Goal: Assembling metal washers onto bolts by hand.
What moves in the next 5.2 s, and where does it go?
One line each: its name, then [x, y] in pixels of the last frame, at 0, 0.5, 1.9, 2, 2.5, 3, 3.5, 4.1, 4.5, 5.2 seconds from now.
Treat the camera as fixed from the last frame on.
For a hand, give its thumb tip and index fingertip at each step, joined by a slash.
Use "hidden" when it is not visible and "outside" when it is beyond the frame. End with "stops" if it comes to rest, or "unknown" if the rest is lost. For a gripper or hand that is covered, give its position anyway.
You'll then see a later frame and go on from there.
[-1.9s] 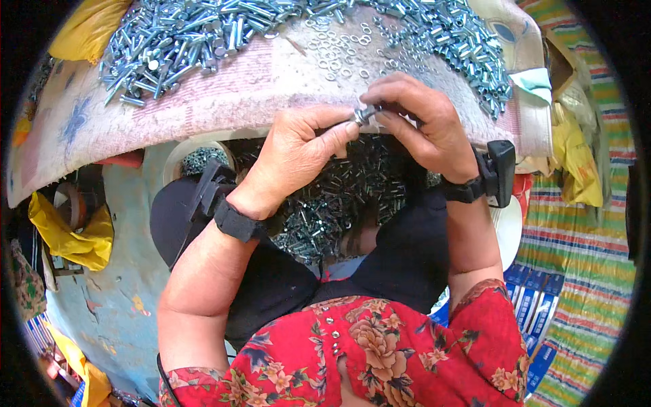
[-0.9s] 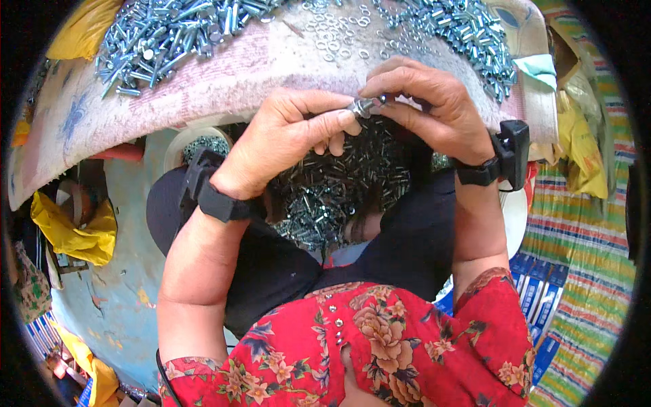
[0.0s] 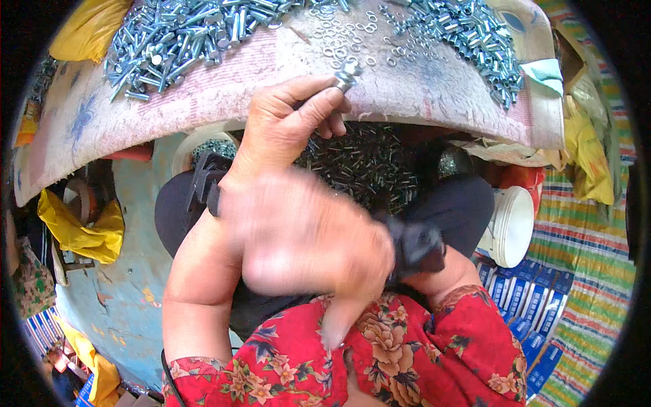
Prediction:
steel bolt with sleeve, washer and nut: [345, 77] [362, 116] hidden hidden hidden hidden hidden hidden hidden hidden
steel bolt: hidden hidden [250, 47] [248, 48] [255, 49] [315, 68] [338, 81] [347, 97] [353, 104] [339, 85]
metal sleeve tube: hidden hidden hidden hidden hidden hidden [385, 50] [363, 88] [341, 110] [335, 95]
left hand: [338, 97]/[347, 93] [354, 134]/[358, 130] [253, 61]/[267, 60] [251, 61]/[266, 60] [254, 62]/[270, 59] [313, 81]/[322, 74] [335, 95]/[345, 86] [339, 115]/[345, 95] [342, 129]/[343, 92] [337, 103]/[346, 96]
right hand: [368, 136]/[356, 77] [366, 116]/[379, 115] [270, 26]/[295, 22] [270, 25]/[294, 21] [301, 29]/[317, 25] [402, 7]/outside [395, 52]/[386, 32] [369, 91]/[372, 89] [341, 108]/[347, 112] [382, 54]/[387, 49]

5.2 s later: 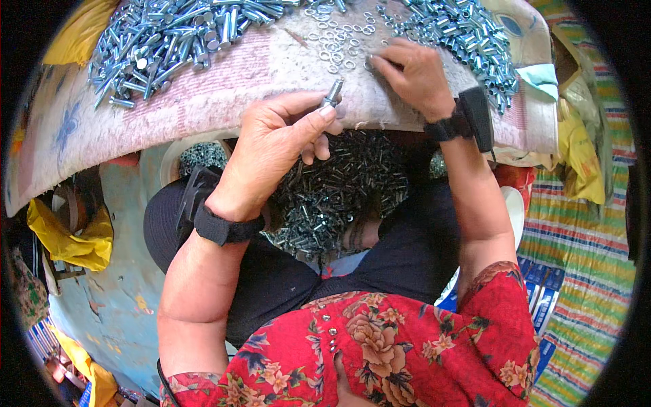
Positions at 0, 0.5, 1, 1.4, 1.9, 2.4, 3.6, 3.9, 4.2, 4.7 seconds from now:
steel bolt: [333, 95] [340, 96] [358, 108] [342, 94] [327, 89] [344, 91] [355, 91] [354, 90] [362, 89] [361, 83]
metal sleeve tube: [328, 105] [335, 103] [355, 110] [341, 98] [340, 96] [339, 94] [350, 94] [348, 92] [355, 92] hidden
small metal washer: hidden hidden [374, 100] [347, 83] [331, 84] [353, 83] [367, 83] [367, 78] [377, 84] [359, 86]
left hand: [330, 115]/[339, 105] [334, 112]/[344, 107] [350, 125]/[356, 102] [342, 113]/[345, 93] [324, 105]/[325, 81] [337, 110]/[342, 90] [348, 114]/[352, 95] [349, 102]/[352, 81] [353, 104]/[357, 84] [353, 105]/[355, 88]
right hand: [375, 59]/[380, 53] [366, 58]/[371, 60] [379, 96]/[364, 95] [356, 87]/[353, 77] [338, 78]/[338, 78] [358, 91]/[340, 76] [375, 81]/[367, 75] [373, 81]/[365, 76] [391, 80]/[376, 68] [373, 89]/[366, 73]

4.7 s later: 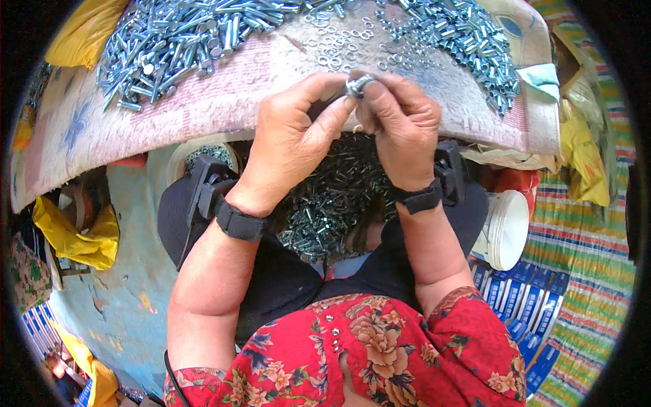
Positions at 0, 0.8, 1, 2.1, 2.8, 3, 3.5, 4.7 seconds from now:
steel bolt: [356, 86] [340, 82] [345, 81] [371, 108] [357, 128] [357, 151] hidden hidden
small metal washer: [353, 90] [338, 86] [343, 85] [367, 110] [352, 131] [355, 151] hidden hidden
steel hex nut: hidden hidden [398, 31] [384, 103] [367, 125] [361, 150] hidden hidden
left hand: [348, 108]/[350, 92] [335, 97]/[337, 103] [337, 97]/[339, 96] [356, 123]/[360, 108] [346, 149]/[351, 143] [348, 162]/[347, 142] [330, 114]/[335, 103] [306, 87]/[320, 91]
right hand: [367, 92]/[360, 77] [387, 39]/[395, 33] [394, 37]/[396, 24] [401, 52]/[386, 44] [361, 137]/[374, 126] [360, 125]/[377, 123] [335, 9]/outside [370, 12]/[367, 4]

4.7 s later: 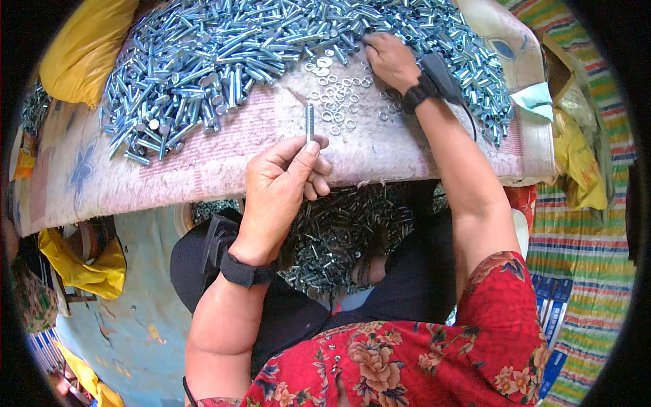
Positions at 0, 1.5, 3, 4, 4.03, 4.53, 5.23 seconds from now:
steel bolt: [309, 124] [308, 124] [309, 122] [363, 175] [363, 177] [347, 192] [301, 141]
metal sleeve tube: hidden hidden [403, 88] [395, 166] [395, 168] [344, 196] [298, 150]
left hand: [312, 147]/[324, 146] [314, 146]/[324, 145] [313, 144]/[324, 146] [348, 191]/[353, 187] [347, 194]/[351, 189] [337, 210]/[345, 184] [290, 162]/[305, 162]
right hand: [367, 50]/[363, 41] [304, 80]/[298, 68] [373, 128]/[370, 104] [404, 166]/[394, 152] [405, 169]/[394, 157] [357, 192]/[359, 185] [348, 103]/[352, 94]

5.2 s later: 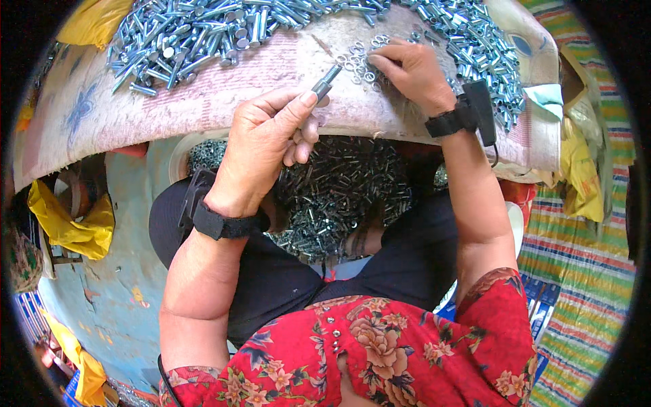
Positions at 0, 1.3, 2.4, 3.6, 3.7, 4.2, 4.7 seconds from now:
steel bolt: [327, 80] [324, 79] [372, 94] [360, 90] [365, 94] [433, 190] [528, 220]
metal sleeve tube: [321, 90] [319, 87] [367, 98] [356, 96] [361, 99] [424, 194] [525, 228]
small metal washer: hidden hidden [388, 85] [360, 89] [365, 93] [437, 189] [530, 227]
steel hex nut: hidden hidden hidden [370, 75] [375, 83] [452, 185] [535, 210]
left hand: [313, 98]/[326, 104] [308, 94]/[324, 98] [358, 107]/[370, 102] [350, 101]/[364, 109] [354, 105]/[367, 113] [422, 192]/[421, 204] [524, 234]/[510, 237]
right hand: [372, 61]/[375, 55] [349, 41]/[351, 36] [406, 88]/[385, 74] [376, 88]/[377, 71] [382, 99]/[383, 81] [459, 198]/[460, 174] [544, 216]/[531, 208]

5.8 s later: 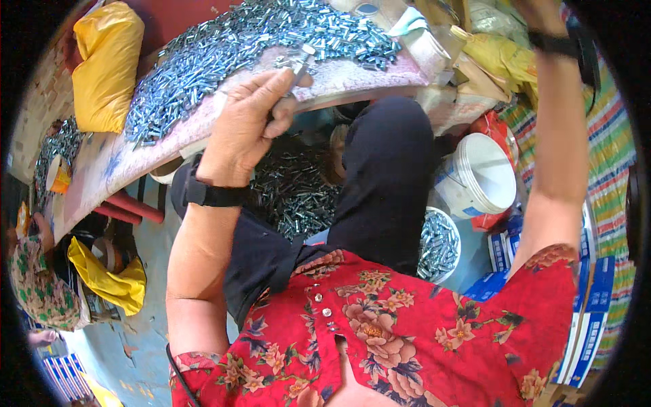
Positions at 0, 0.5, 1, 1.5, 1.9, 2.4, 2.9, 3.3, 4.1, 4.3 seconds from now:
steel bolt: [301, 64] [304, 133] [285, 122] [287, 136] hidden hidden hidden hidden hidden hidden
metal sleeve tube: [298, 70] [300, 137] [290, 139] [284, 141] hidden hidden hidden hidden hidden hidden
small metal washer: [302, 62] [305, 133] [285, 124] [286, 138] hidden hidden hidden hidden hidden hidden
steel hex nut: [308, 50] [313, 124] [287, 117] [293, 129] hidden hidden hidden hidden hidden hidden
steel bolt: hidden hidden hidden hidden hidden hidden [225, 119] [238, 114] [240, 112] [246, 115]
metal sleeve tube: hidden hidden hidden hidden hidden hidden hidden [267, 102] [278, 94] [271, 107]
left hand: [285, 72]/[304, 83] [292, 137]/[307, 152] [281, 134]/[289, 142] [280, 141]/[289, 154] [232, 116]/[227, 119] [194, 93]/[191, 91] [216, 117]/[219, 115] [232, 116]/[231, 109] [232, 118]/[233, 115] [239, 120]/[238, 117]

